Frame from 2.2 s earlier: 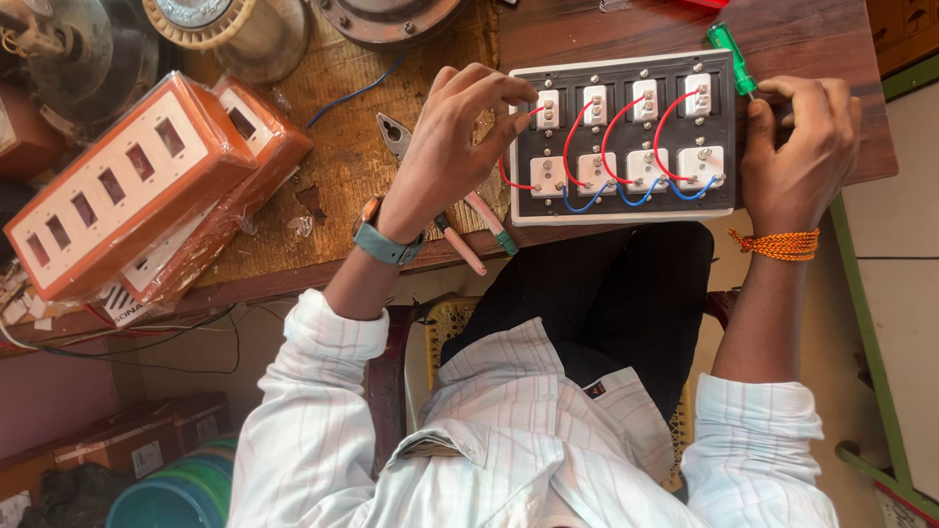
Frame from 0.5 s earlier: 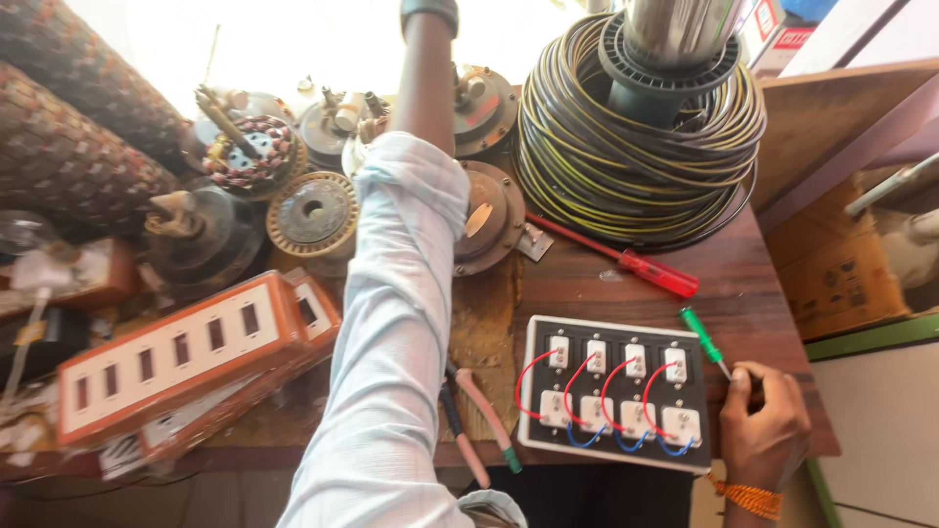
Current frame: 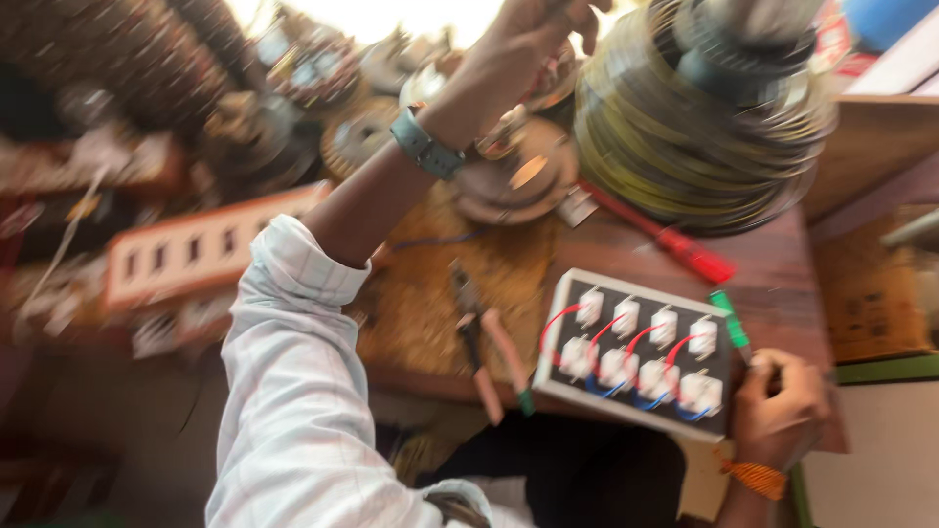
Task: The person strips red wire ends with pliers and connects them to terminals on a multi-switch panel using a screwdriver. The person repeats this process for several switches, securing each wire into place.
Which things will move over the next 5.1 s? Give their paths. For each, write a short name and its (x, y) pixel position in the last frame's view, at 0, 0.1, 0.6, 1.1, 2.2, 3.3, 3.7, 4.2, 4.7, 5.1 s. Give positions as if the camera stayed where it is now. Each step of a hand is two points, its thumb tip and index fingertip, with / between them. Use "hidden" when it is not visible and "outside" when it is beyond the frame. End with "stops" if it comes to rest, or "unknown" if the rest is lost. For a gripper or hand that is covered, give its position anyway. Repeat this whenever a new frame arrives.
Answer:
pliers with pink handles: (481, 334) (481, 334) (481, 334) (464, 309) (434, 336) (424, 343) (431, 348) (438, 344) (426, 382) (489, 295)
long red wire: hidden hidden (429, 235) (413, 223) (420, 242) (439, 245) (443, 235) (466, 238) (382, 233) (380, 220)
left hand: (571, 15)/(572, 38) (525, 76)/(527, 105) (411, 243)/(433, 245) (394, 265)/(408, 255) (390, 311)/(393, 297) (393, 308)/(397, 298) (413, 262)/(437, 246) (439, 280)/(463, 267) (361, 193)/(386, 194) (360, 182)/(382, 177)
right hand: (765, 361)/(761, 364) (762, 374)/(757, 374) (467, 410)/(469, 383) (465, 351)/(490, 281) (415, 378)/(417, 326) (408, 373)/(398, 333) (412, 375)/(403, 344) (415, 368)/(414, 376) (405, 392)/(406, 400) (462, 323)/(455, 299)

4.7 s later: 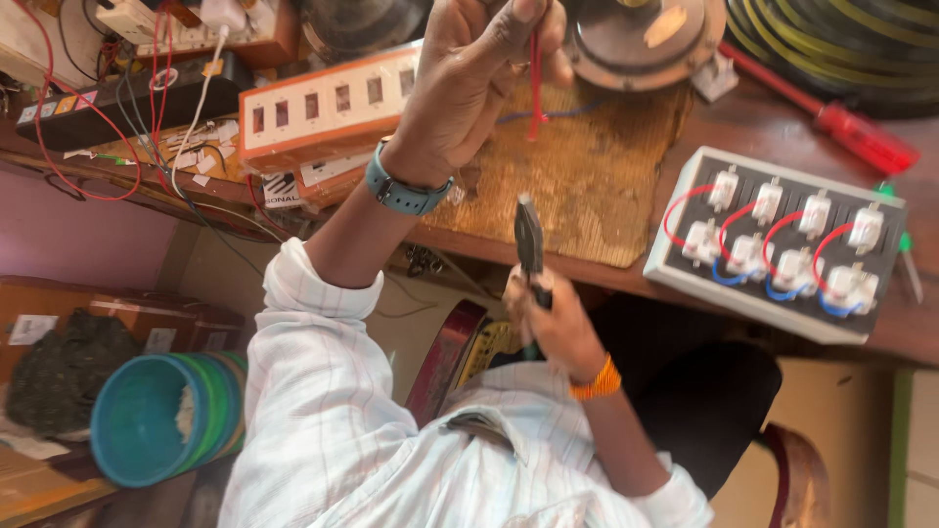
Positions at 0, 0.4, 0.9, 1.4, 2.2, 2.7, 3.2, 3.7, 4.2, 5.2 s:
pliers with pink handles: (531, 271) (625, 177) (560, 87) (578, 104) (582, 124) (614, 175) (611, 109) (585, 29) (563, 39) (573, 35)
long red wire: (537, 73) (534, 59) (531, 43) (585, 8) hidden hidden outside (492, 33) (486, 44) hidden
left hand: (527, 14)/(548, 24) (515, 12)/(539, 10) (514, 56)/(519, 56) (538, 78)/(536, 6) (489, 27)/(469, 47) outside (435, 64)/(480, 52) (457, 93)/(495, 79) (453, 97)/(494, 82) (410, 62)/(442, 44)
right hand: (511, 277)/(508, 286) (594, 202)/(583, 181) (550, 152)/(544, 87) (556, 147)/(565, 123) (553, 139)/(584, 145) (586, 173)/(568, 191) (571, 149)/(560, 125) (586, 53)/(563, 16) (563, 58)/(546, 26) (533, 52)/(565, 70)

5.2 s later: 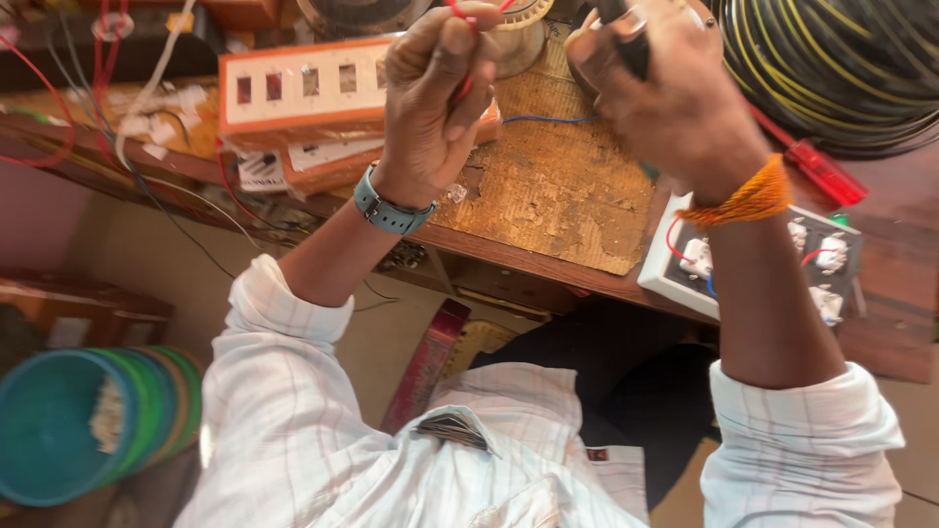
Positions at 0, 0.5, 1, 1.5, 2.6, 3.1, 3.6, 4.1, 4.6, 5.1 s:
pliers with pink handles: (624, 32) (573, 186) (563, 184) stops
short red wire piece: hidden (630, 96) (607, 138) hidden (670, 376) (722, 356) (781, 485) outside outside (812, 510)
left hand: (448, 39)/(484, 24) (605, 107)/(614, 89) (588, 126)/(577, 114) unknown
right hand: (577, 45)/(602, 67) (547, 194)/(580, 157) (620, 310)/(620, 306) (619, 350)/(615, 349) outside (828, 407)/(770, 357) outside outside outside outside

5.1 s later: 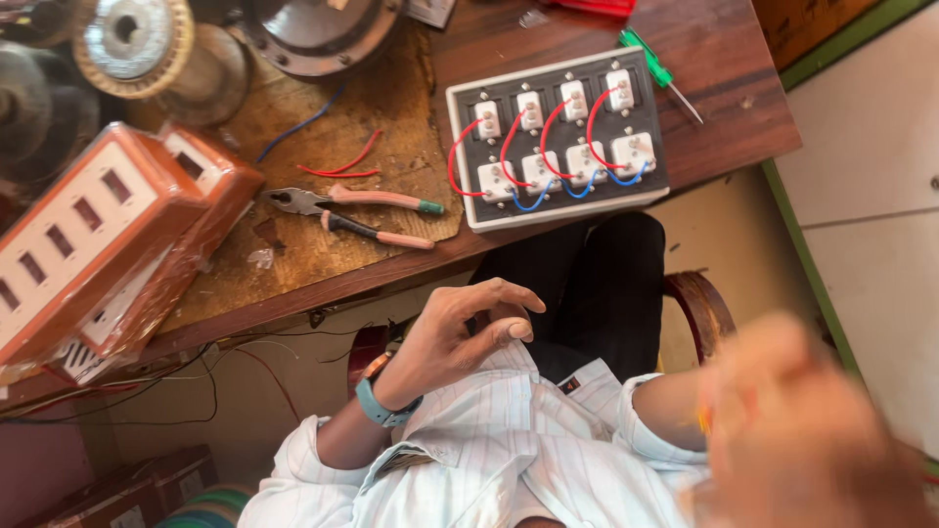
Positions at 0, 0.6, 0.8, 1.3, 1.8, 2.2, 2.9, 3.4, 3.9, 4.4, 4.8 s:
short red wire piece: (680, 402) (579, 287) (591, 287) (601, 290) (608, 288) (610, 286) (581, 286) (601, 269) (604, 287) (579, 292) (605, 316)
left hand: (532, 332)/(539, 309) (567, 306)/(562, 282) (570, 299)/(565, 279) (579, 307)/(578, 287) (572, 304)/(574, 280) (569, 298)/(567, 279) (573, 299)/(552, 281) (584, 274)/(595, 250) (577, 293)/(593, 282) (565, 287)/(569, 287) (562, 269)/(574, 270)
right hand: (707, 447)/(736, 455) (570, 277)/(591, 280) (577, 278)/(600, 277) (603, 281)/(614, 283) (596, 285)/(605, 276) (597, 280)/(603, 272) (579, 289)/(583, 279) (603, 267)/(616, 229) (595, 281)/(605, 259) (581, 287)/(589, 261) (596, 333)/(584, 297)

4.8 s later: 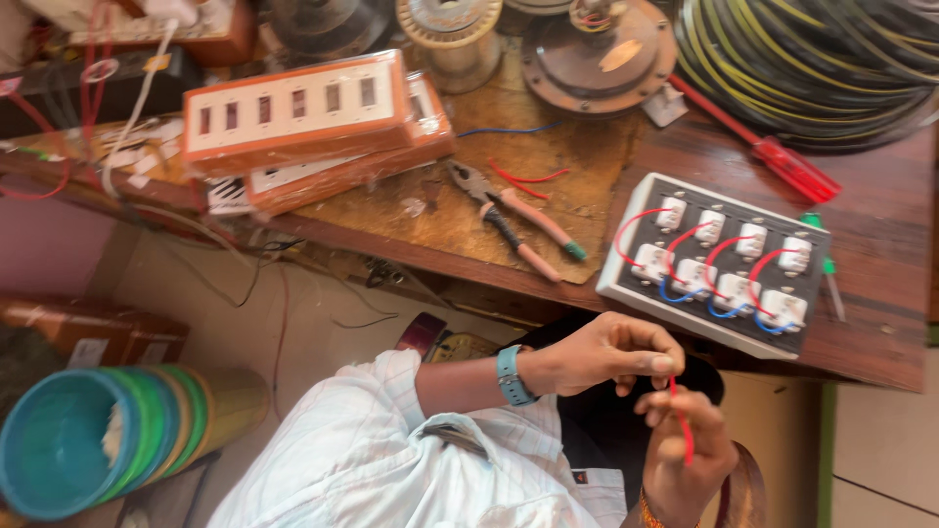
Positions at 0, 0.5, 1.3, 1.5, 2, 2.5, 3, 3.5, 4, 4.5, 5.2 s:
short red wire piece: (682, 425) (779, 469) (737, 463) (708, 526) outside outside (701, 441) (723, 280) (742, 292) (762, 326) (747, 323)
left hand: (665, 364)/(670, 371) (683, 472)/(719, 444) (666, 63)/(668, 43) (622, 137)/(614, 116) (600, 303)/(597, 282) (604, 295)/(594, 278) (621, 232)/(613, 244) (713, 278)/(726, 246) (726, 285)/(734, 274) (736, 321)/(751, 308) (734, 316)/(752, 300)
right hand: (672, 434)/(670, 398) (743, 455)/(735, 446) (726, 462)/(721, 431) outside/(717, 524) outside outside (783, 402)/(795, 419) (721, 276)/(736, 290) (731, 286)/(748, 303) (746, 323)/(759, 327) (733, 323)/(750, 327)

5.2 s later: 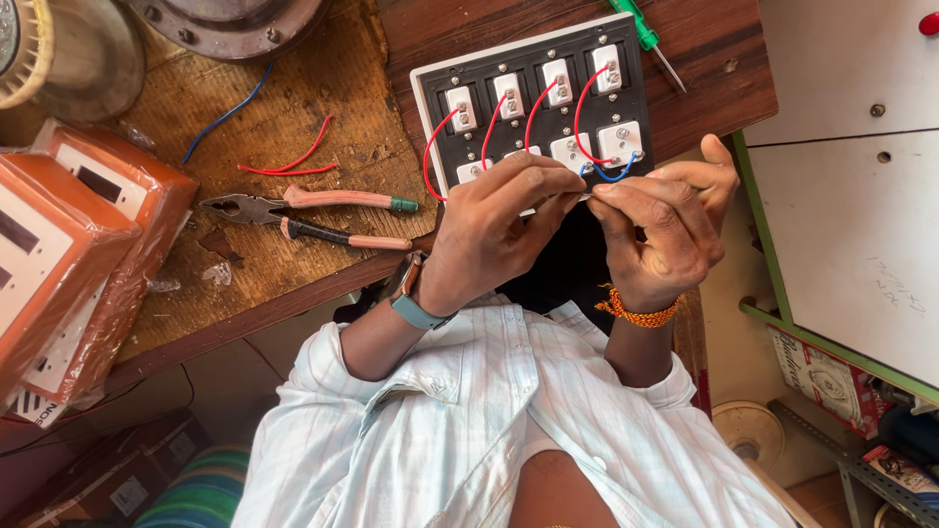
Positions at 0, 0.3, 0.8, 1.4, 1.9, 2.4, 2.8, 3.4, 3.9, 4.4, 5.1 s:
short red wire piece: (591, 197) (587, 201) (594, 173) (588, 187) (568, 196) (570, 213) (522, 202) (587, 229) (538, 100) (598, 73) (538, 202)
left hand: (575, 200)/(579, 178) (574, 210)/(575, 188) (582, 169)/(579, 142) (571, 190)/(584, 176) (562, 180)/(570, 178) (556, 207)/(568, 192) (500, 188)/(530, 195) (573, 233)/(588, 222) (530, 128)/(528, 79) (589, 70)/(572, 65) (526, 211)/(525, 195)
right hand: (580, 199)/(599, 189) (577, 197)/(598, 191) (587, 181)/(600, 165) (586, 188)/(598, 175) (567, 198)/(577, 186) (577, 207)/(583, 193) (680, 121)/(669, 114) (556, 218)/(561, 200) (683, 196)/(660, 165) (730, 207)/(696, 185) (557, 232)/(551, 201)

